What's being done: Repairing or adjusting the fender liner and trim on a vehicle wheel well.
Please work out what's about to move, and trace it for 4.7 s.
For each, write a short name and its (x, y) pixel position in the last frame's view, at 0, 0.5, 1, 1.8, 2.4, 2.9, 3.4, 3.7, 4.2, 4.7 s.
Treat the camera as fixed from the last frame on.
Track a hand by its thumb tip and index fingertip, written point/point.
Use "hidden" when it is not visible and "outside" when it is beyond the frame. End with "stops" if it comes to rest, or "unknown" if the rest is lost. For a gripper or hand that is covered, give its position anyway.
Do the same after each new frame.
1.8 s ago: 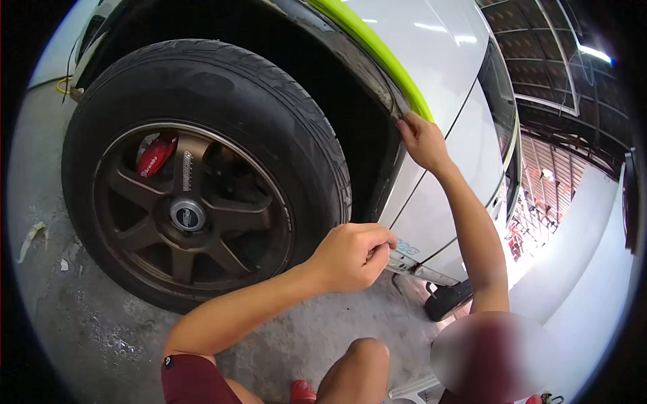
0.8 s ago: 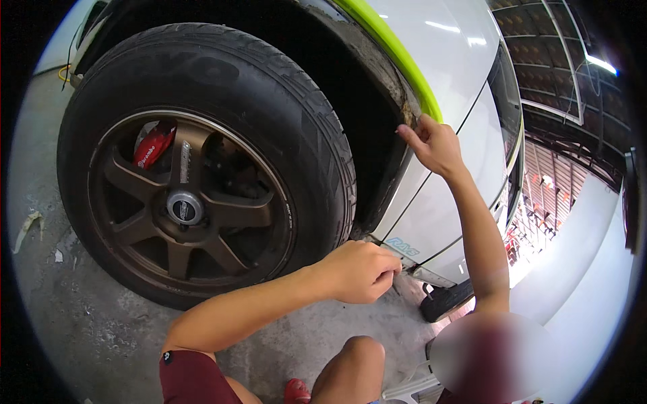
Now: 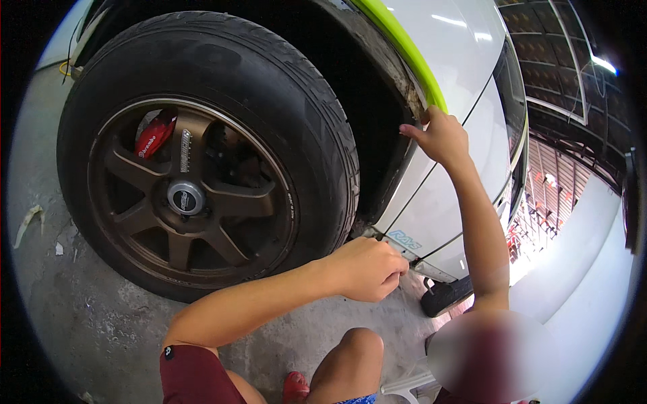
small strip of dirty grey tape: (417, 109) (408, 90) (425, 104) (404, 75) (408, 87) (383, 101) (367, 167) (325, 146) hidden hidden
left hand: (392, 276)/(396, 273) (391, 283)/(395, 280) (390, 278)/(394, 274) (387, 274)/(391, 271) (386, 277)/(386, 278) (387, 272)/(389, 269) (364, 176)/(360, 161) (329, 147)/(329, 147) (368, 188)/(356, 208) (387, 224)/(369, 232)
right hand: (406, 128)/(427, 125) (402, 97)/(413, 105) (414, 109)/(423, 116) (396, 86)/(410, 98) (387, 87)/(415, 93) (376, 114)/(388, 118) (357, 190)/(356, 192) (344, 172)/(334, 174) (393, 67)/(415, 67) (400, 71)/(403, 75)

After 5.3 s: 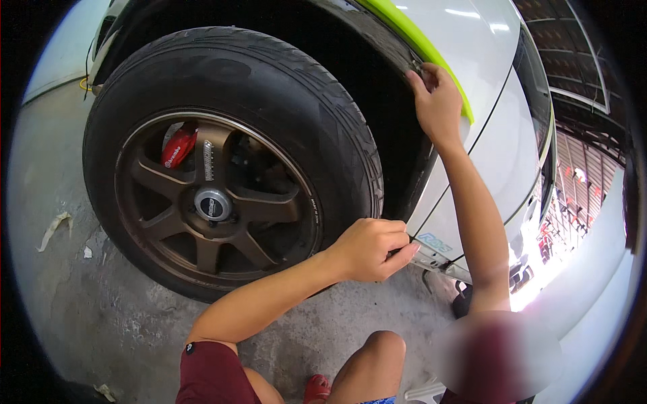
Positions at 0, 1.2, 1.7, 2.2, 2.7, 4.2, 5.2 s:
crumpled wad of old tape scraps: hidden hidden hidden hidden (339, 198) (374, 242) (383, 243)
left hand: (412, 248)/(394, 251) (418, 257)/(397, 257) (420, 261)/(400, 260) (395, 200)/(388, 210) (355, 181)/(363, 189) (383, 218)/(401, 214) (402, 220)/(406, 220)
right hand: (414, 72)/(426, 68) (424, 97)/(431, 90) (422, 92)/(430, 85) (429, 122)/(424, 122) (353, 200)/(368, 201) (385, 224)/(373, 217) (388, 224)/(389, 223)

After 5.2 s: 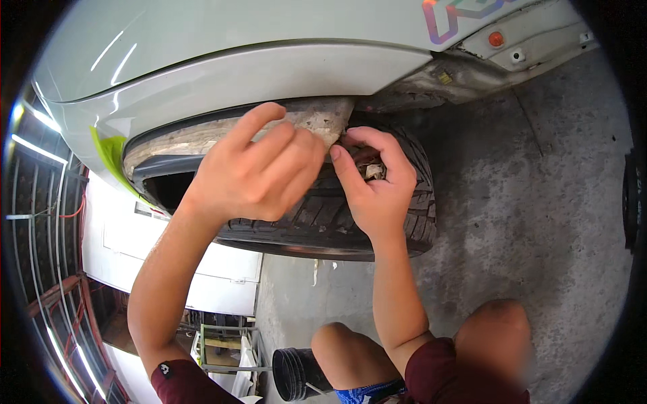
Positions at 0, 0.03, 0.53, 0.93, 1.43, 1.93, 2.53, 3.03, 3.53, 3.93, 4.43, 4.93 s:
crumpled wad of old tape scraps: (375, 172) (373, 173) (369, 182) (331, 250) (352, 229) (385, 226) (392, 213) (395, 211) (392, 212) (384, 209) (396, 211) (398, 210)
left hand: (299, 160)/(307, 144) (297, 156)/(303, 142) (300, 212)/(296, 202) (329, 240)/(325, 193) (155, 183)/(136, 176) (153, 181)/(145, 175) (149, 177)/(146, 177) (140, 175)/(135, 160) (134, 165)/(137, 153) (141, 165)/(140, 163) (150, 180)/(148, 180) (141, 170)/(137, 165)
right hand: (340, 145)/(351, 131) (339, 146)/(350, 132) (341, 155)/(346, 144) (335, 218)/(316, 207) (349, 205)/(345, 187) (409, 191)/(392, 185) (418, 176)/(406, 170) (420, 176)/(407, 168) (416, 176)/(402, 170) (410, 172)/(394, 174) (424, 168)/(406, 171) (425, 167)/(409, 170)

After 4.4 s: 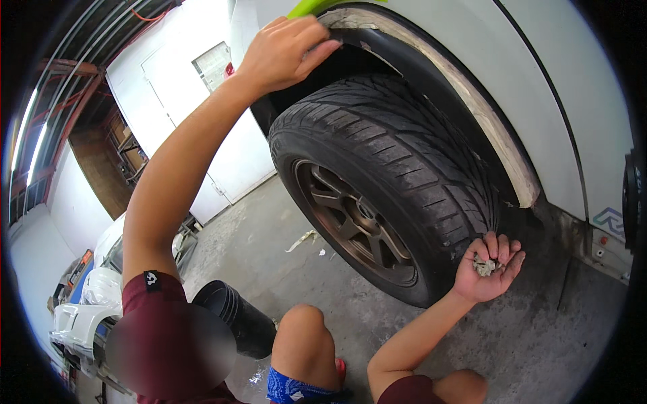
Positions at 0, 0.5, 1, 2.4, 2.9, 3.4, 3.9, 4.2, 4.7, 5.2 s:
crumpled wad of old tape scraps: (484, 267) (486, 267) (488, 268) (374, 275) (363, 276) (354, 277) (347, 277) (339, 273) (344, 274) (357, 270)
left hand: (328, 36)/(319, 33) (337, 18)/(340, 11) (337, 14)/(337, 10) (374, 249)/(386, 233) (356, 262)/(362, 243) (341, 253)/(340, 239) (333, 228)/(331, 207) (272, 86)/(263, 70) (286, 55)/(284, 51) (283, 56)/(283, 54)
right hand: (523, 256)/(518, 248) (524, 255)/(520, 249) (524, 255)/(520, 252) (397, 242)/(382, 233) (374, 254)/(368, 234) (363, 247)/(349, 234) (359, 249)/(356, 244) (346, 250)/(343, 247) (352, 247)/(347, 242) (366, 244)/(361, 238)

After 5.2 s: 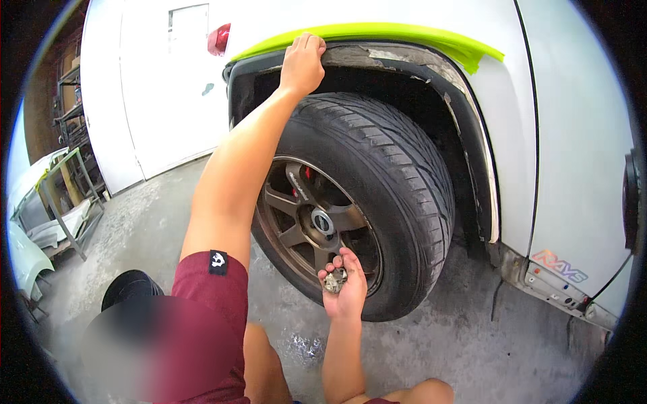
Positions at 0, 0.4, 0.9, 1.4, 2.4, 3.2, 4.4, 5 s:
crumpled wad of old tape scraps: (336, 281) (328, 278) (329, 280) (322, 278) (331, 276) (333, 271) (339, 265) (346, 267)
left hand: (321, 47)/(321, 45) (326, 46)/(325, 44) (326, 51)/(325, 51) (338, 45)/(336, 43) (339, 70)/(338, 69) (346, 47)/(347, 41) (354, 47)/(351, 33) (353, 45)/(352, 44)
right hand: (347, 256)/(342, 251) (339, 255)/(335, 251) (340, 257)/(335, 253) (333, 256)/(329, 252) (343, 254)/(338, 249) (347, 248)/(343, 243) (355, 245)/(351, 239) (364, 251)/(360, 246)

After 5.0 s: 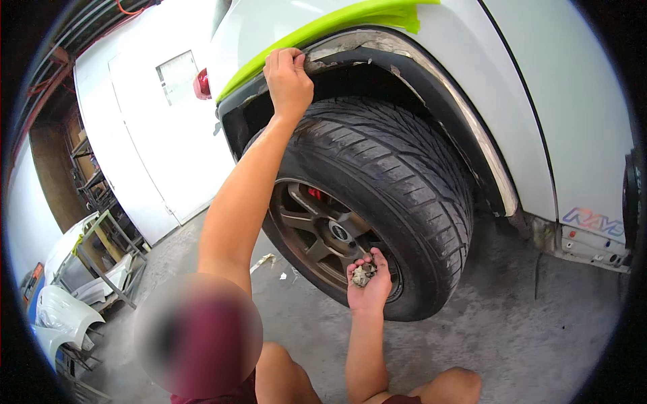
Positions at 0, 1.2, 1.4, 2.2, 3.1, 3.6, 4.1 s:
left hand: (300, 57)/(299, 57) (301, 223)/(302, 219) (307, 227)/(307, 224) (309, 242)/(311, 241) (327, 255)/(325, 252) (331, 255)/(329, 253) (336, 254)/(334, 252)
right hand: (377, 254)/(373, 249) (311, 102)/(311, 89) (310, 58)/(306, 44) (322, 49)/(323, 43) (328, 57)/(330, 50) (321, 49)/(318, 42) (323, 43)/(326, 37)

